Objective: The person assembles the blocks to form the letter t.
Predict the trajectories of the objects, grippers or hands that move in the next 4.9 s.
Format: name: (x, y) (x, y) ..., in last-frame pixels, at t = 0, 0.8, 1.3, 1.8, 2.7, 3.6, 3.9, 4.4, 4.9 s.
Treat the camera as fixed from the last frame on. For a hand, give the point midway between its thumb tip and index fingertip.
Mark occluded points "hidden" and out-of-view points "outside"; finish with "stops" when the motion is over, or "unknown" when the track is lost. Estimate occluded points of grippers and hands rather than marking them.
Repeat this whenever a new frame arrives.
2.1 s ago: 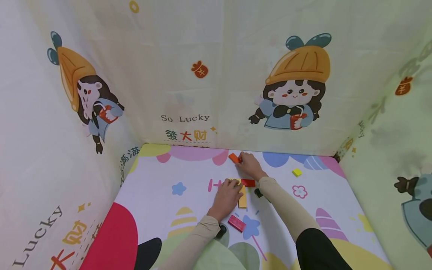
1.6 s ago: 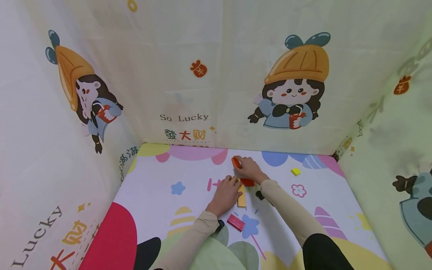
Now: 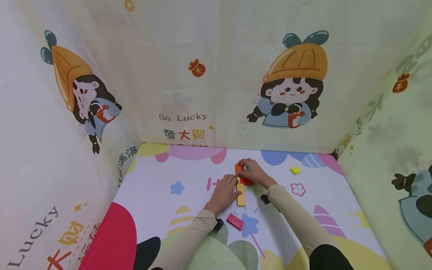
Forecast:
left hand: (240, 190) (238, 186) (235, 180) (236, 181) (236, 181) (235, 181) (234, 180) (238, 179) (241, 180)
right hand: (238, 170) (239, 171) (240, 171) (240, 171) (240, 171) (240, 171) (242, 171) (247, 173) (255, 173)

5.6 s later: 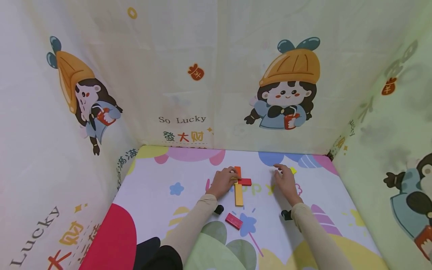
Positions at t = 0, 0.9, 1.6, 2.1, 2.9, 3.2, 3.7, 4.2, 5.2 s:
small yellow cube: (294, 171) (289, 172) (287, 175) (285, 177) (275, 183) (270, 187) (266, 197) (260, 206) (249, 210)
right hand: (276, 169) (290, 171) (288, 177) (287, 178) (277, 183) (272, 189) (267, 198) (261, 207) (248, 211)

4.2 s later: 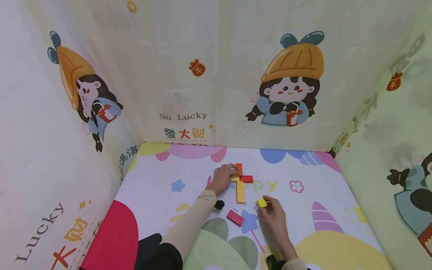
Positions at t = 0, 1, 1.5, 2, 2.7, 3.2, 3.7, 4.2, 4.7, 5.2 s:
small yellow cube: (261, 203) (250, 207) (247, 207) stops
right hand: (263, 205) (250, 208) (246, 208) (244, 209) (244, 209) (244, 209) (245, 211) (246, 217) (242, 220) (246, 216)

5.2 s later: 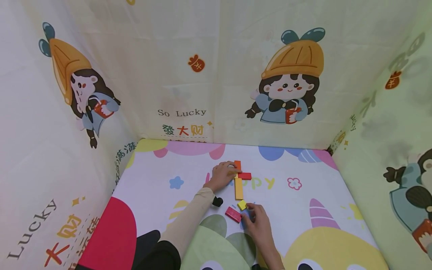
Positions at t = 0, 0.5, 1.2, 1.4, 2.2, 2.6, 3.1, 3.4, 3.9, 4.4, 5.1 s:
pinkish-red rectangular block: (234, 214) (234, 214) (234, 214) (234, 214) (234, 214) (233, 214) (233, 214) (233, 215) (235, 216) (240, 218) (253, 216)
right hand: (244, 212) (244, 210) (243, 209) (244, 209) (238, 217) (236, 219) (236, 220) (236, 220) (237, 221) (243, 223) (256, 219)

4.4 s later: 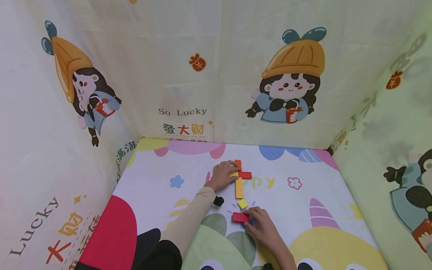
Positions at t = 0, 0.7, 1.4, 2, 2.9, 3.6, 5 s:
pinkish-red rectangular block: (240, 218) (253, 215) (256, 211) stops
right hand: (243, 222) (257, 218) (260, 214) (259, 213) (259, 213) (256, 212) (255, 212)

